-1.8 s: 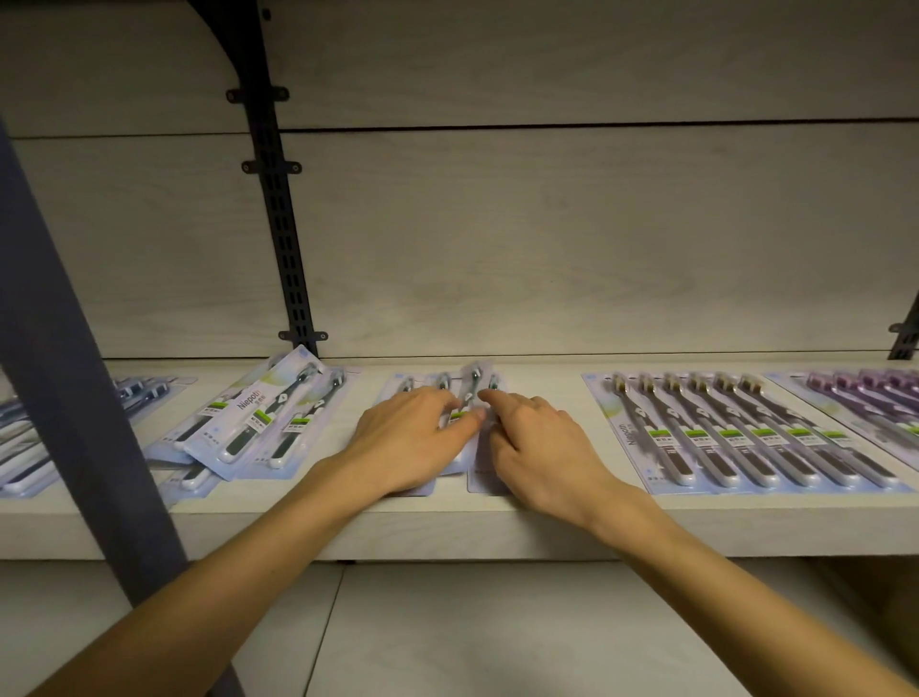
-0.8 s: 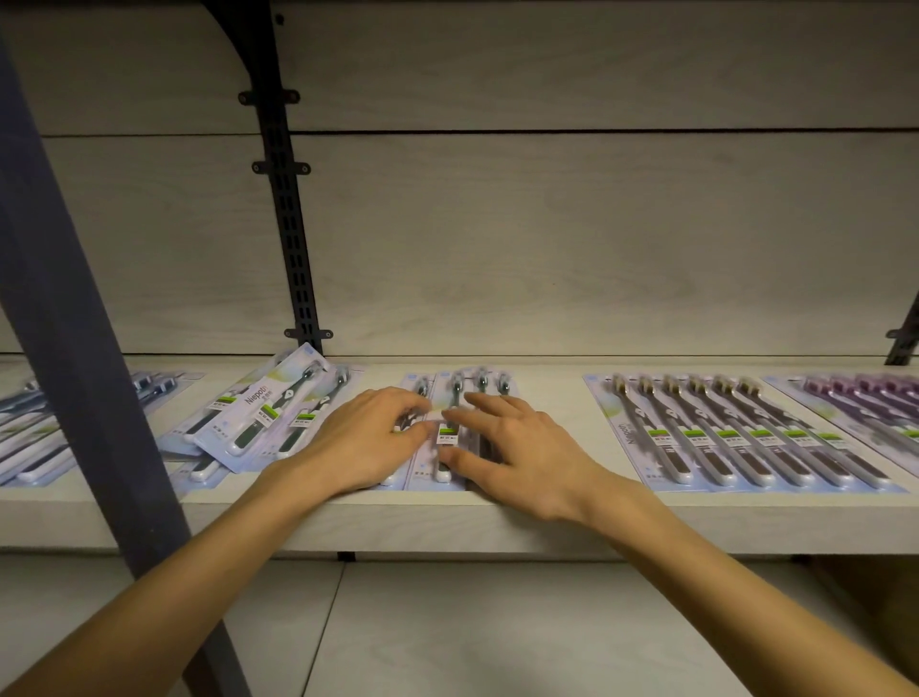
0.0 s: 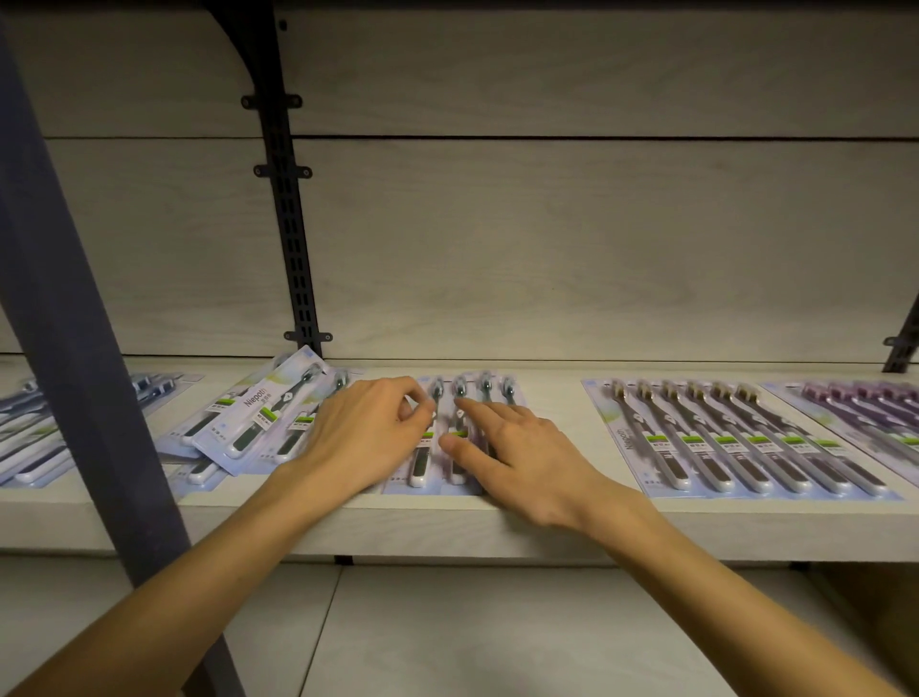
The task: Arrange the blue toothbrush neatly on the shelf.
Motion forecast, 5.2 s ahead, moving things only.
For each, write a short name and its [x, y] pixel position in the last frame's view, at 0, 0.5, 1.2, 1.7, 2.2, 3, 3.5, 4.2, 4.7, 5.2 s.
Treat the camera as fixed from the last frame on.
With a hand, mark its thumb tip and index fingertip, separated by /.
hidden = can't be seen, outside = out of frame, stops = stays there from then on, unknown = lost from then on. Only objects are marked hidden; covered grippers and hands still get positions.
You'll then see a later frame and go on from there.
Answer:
green toothbrush in lilac-blue pack: [306, 421] [318, 423] [380, 435] [398, 434] stops
green toothbrush in lilac-blue pack: [266, 411] [266, 411] [266, 411] [266, 411] [278, 420] [368, 431] stops
green toothbrush in lilac-blue pack: [221, 405] [221, 405] [221, 405] [221, 405] [221, 405] [221, 405] [265, 411] [316, 425] [333, 424] [347, 424]
green toothbrush in lilac-blue pack: hidden hidden hidden hidden hidden hidden [215, 413] [215, 413] [215, 413] [235, 402]
left hand: [430, 395]/[424, 398] [374, 412]/[369, 398] [408, 418]/[394, 392] [419, 396]/[401, 405] [352, 409]/[352, 388] [372, 399]/[357, 386] [325, 403]/[309, 387] [333, 409]/[337, 397] [346, 410]/[351, 401] [318, 413]/[286, 402]
right hand: [448, 437]/[455, 398] [435, 461]/[439, 413] [437, 459]/[444, 415] [439, 456]/[446, 417] [436, 459]/[445, 415] [436, 460]/[446, 420] stops

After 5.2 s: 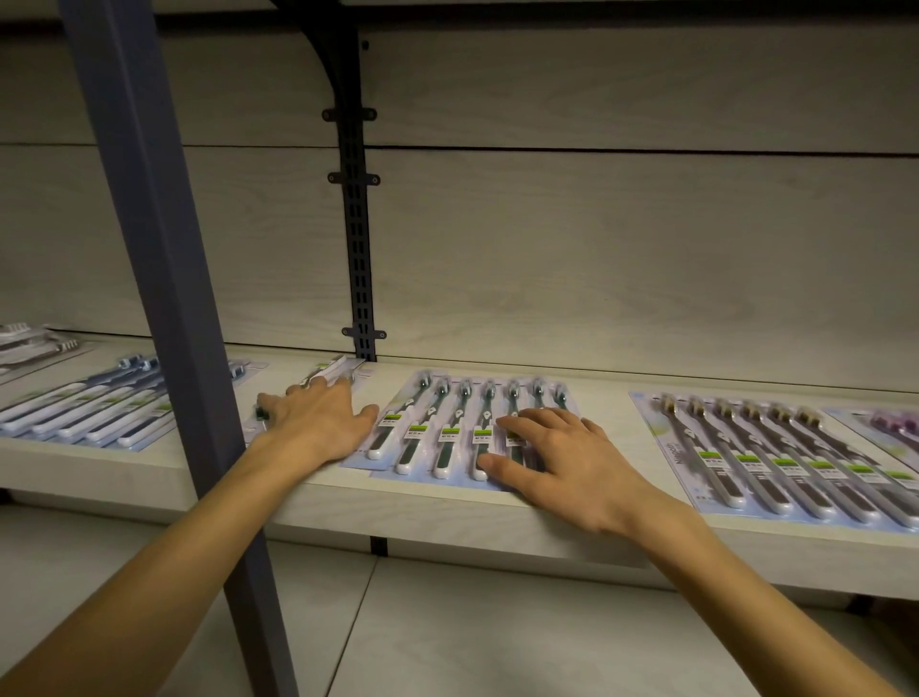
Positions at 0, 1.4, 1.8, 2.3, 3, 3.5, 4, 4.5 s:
green toothbrush in lilac-blue pack: [309, 402] [352, 425] [352, 425] [352, 425] [352, 425] [352, 425] [352, 425] [346, 420]
green toothbrush in lilac-blue pack: [306, 388] [356, 364] [502, 398] [607, 405] [645, 431] [621, 433] [612, 433] [604, 432]
left hand: [373, 405]/[343, 393] [321, 368]/[356, 351] [430, 390]/[461, 375] [524, 375]/[564, 359] [614, 427]/[572, 415] [605, 418]/[563, 417] [470, 389]/[450, 385] [375, 394]/[367, 387]
right hand: [488, 457]/[495, 423] [497, 445]/[515, 425] [530, 410]/[566, 347] [635, 420]/[626, 398] [640, 430]/[665, 443] [620, 440]/[630, 455] [504, 411]/[512, 394] [461, 427]/[472, 418]

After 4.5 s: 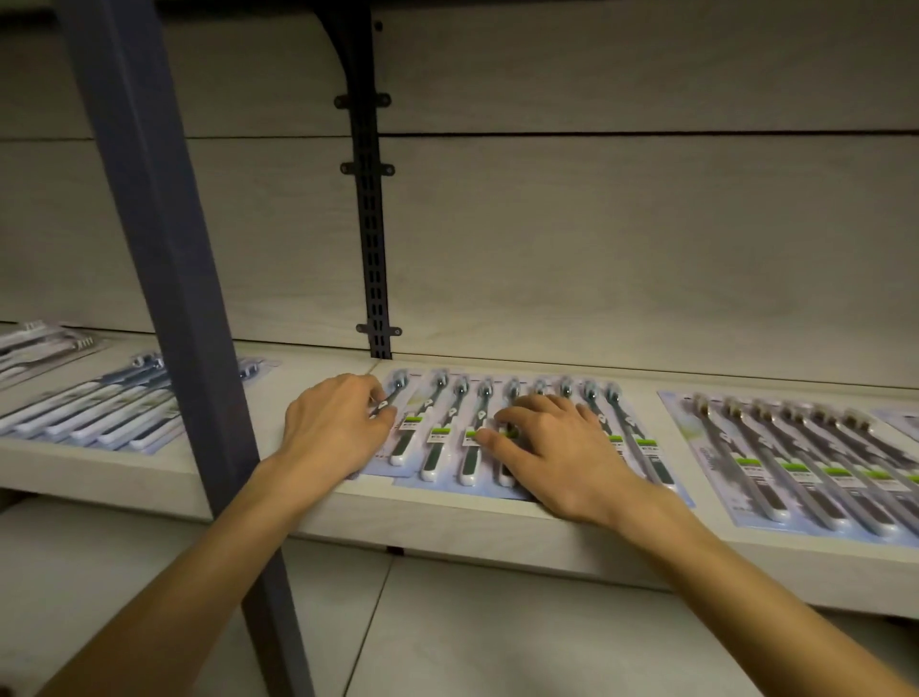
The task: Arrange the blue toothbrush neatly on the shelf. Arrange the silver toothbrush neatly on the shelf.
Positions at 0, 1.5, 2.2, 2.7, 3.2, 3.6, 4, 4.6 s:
green toothbrush in lilac-blue pack: [362, 423] [385, 421] [387, 422] [383, 425] [383, 425] [383, 425] hidden hidden
left hand: [392, 395]/[383, 387] [507, 486]/[477, 416] [517, 498]/[484, 415] [517, 492]/[495, 411] [94, 614]/[149, 558] outside outside [83, 390]/[117, 395]
right hand: [482, 431]/[493, 421] [547, 454]/[553, 412] [550, 459]/[548, 436] [539, 467]/[551, 419] [205, 539]/[234, 496] outside [29, 432]/[117, 383] [120, 407]/[183, 399]

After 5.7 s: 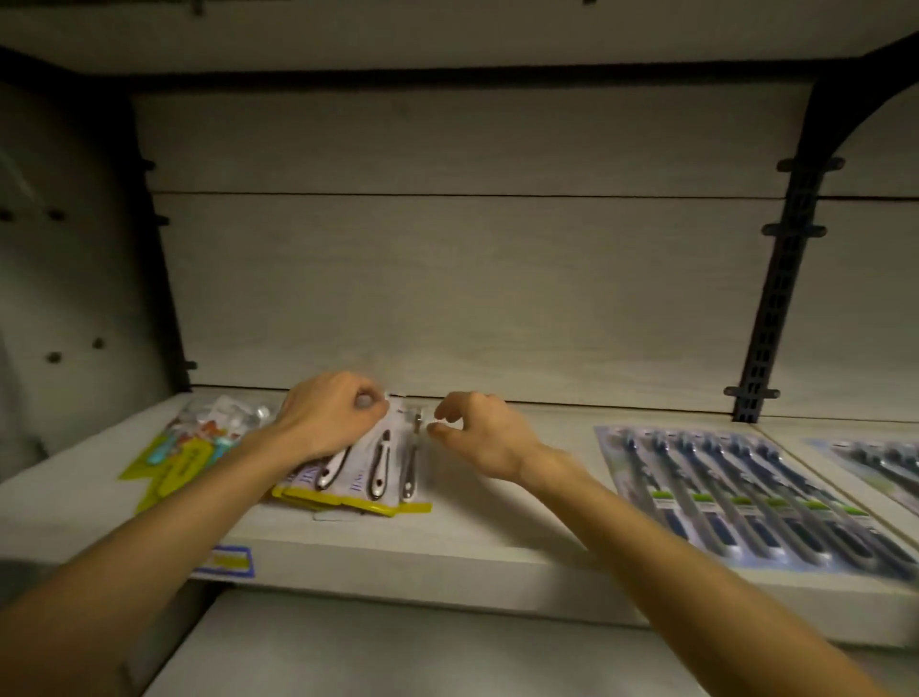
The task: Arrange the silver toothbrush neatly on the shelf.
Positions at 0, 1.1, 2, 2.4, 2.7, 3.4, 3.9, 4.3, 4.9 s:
silver-brown toothbrush in yellow-edged pack: [309, 460] [346, 437] [397, 412] [332, 426] [337, 442] [336, 444] [384, 453] [378, 447] [364, 443]
white-black toothbrush in yellow-edged pack: [343, 448] [382, 422] [496, 466] [505, 456] stops
white-black toothbrush in yellow-edged pack: [381, 460] [381, 460] [381, 460] [385, 465] [382, 461] [386, 458] [445, 471] [453, 460] [439, 478]
silver-brown toothbrush in yellow-edged pack: [412, 460] [412, 460] [412, 460] [412, 460] [412, 460] [428, 468] [496, 483] [508, 471] [519, 377]
left hand: [385, 400]/[382, 402] [344, 393]/[364, 367] [382, 376]/[398, 347] [329, 389]/[343, 362] [338, 406]/[351, 391] [351, 415]/[351, 393] [400, 422]/[400, 397] [389, 417]/[394, 390] [373, 412]/[383, 383]
right hand: [429, 423]/[438, 419] [400, 401]/[416, 394] [478, 411]/[495, 391] [374, 421]/[410, 422] [370, 422]/[410, 435] [393, 421]/[421, 446] [471, 408]/[487, 399] [496, 397]/[501, 409] [525, 301]/[525, 309]

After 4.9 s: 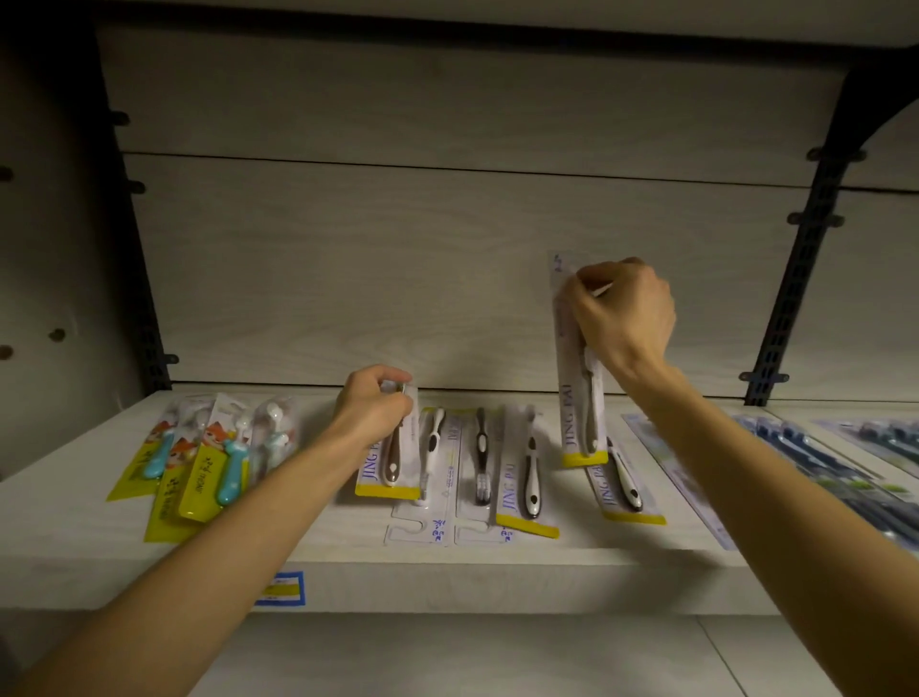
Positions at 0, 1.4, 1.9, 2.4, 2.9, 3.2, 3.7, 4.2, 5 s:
silver-brown toothbrush in yellow-edged pack: [392, 441] [354, 458] [336, 422] [396, 434] [375, 446] [383, 450] [377, 459] [364, 469] [352, 474]
silver-brown toothbrush in yellow-edged pack: [582, 366] [414, 458] [408, 453] [417, 464] [428, 457] [428, 457] [423, 464] [402, 471] [394, 480]
white-black toothbrush in yellow-edged pack: [429, 471] [429, 471] [429, 471] [429, 471] [429, 471] [429, 471] [437, 488] [493, 431] [470, 423]
left hand: [401, 407]/[409, 376] [373, 416]/[388, 386] [332, 387]/[345, 344] [372, 402]/[385, 386] [383, 400]/[369, 391] [404, 398]/[376, 391] [414, 407]/[407, 403] [418, 400]/[417, 390] [396, 399]/[396, 394]
right hand: [580, 286]/[576, 295] [411, 389]/[417, 394] [421, 403]/[408, 402] [437, 416]/[426, 416] [449, 420]/[441, 417] [444, 417]/[453, 398] [434, 409]/[448, 405] [527, 386]/[541, 401] [498, 441]/[489, 401]

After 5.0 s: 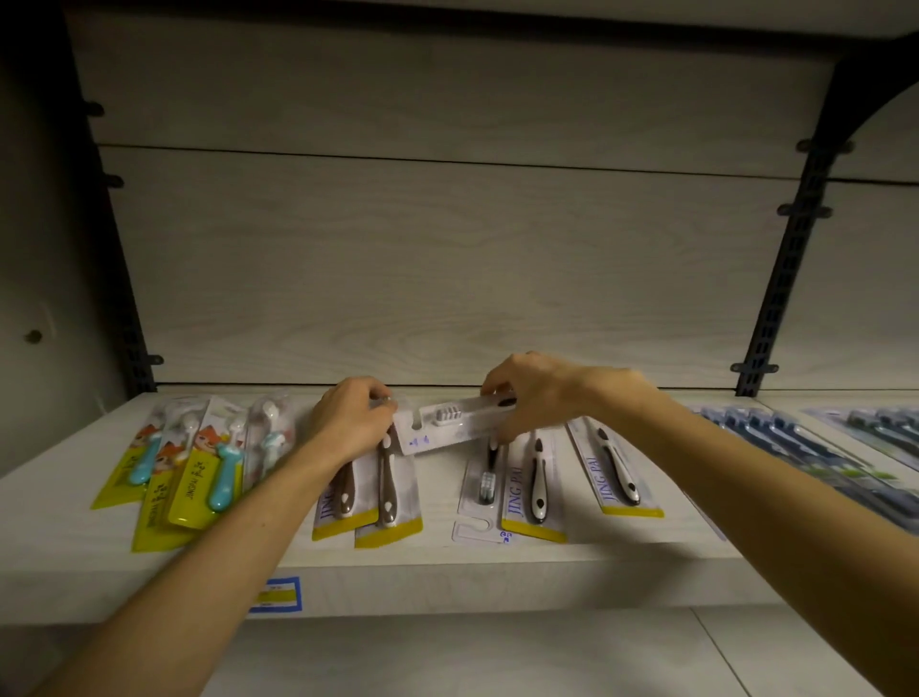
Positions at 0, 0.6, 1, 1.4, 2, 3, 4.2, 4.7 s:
white-black toothbrush in yellow-edged pack: [467, 420] [498, 431] [426, 480] [422, 477] [422, 477] [422, 477] [426, 483] [433, 483]
black toothbrush in yellow-edged pack: [487, 477] [487, 477] [487, 477] [485, 477] [478, 470] [520, 413] [481, 477] [478, 478]
left hand: [390, 397]/[390, 391] [388, 392]/[389, 388] [397, 394]/[395, 389] [393, 399]/[393, 398] [422, 413]/[413, 389] [423, 421]/[421, 409] [434, 424]/[435, 407] [448, 417]/[440, 399]
right hand: [494, 437]/[484, 397] [442, 420]/[491, 405] [429, 414]/[450, 435] [458, 465]/[471, 452] [453, 465]/[460, 453] [580, 411]/[569, 404] [473, 416]/[455, 411] [509, 417]/[503, 388]

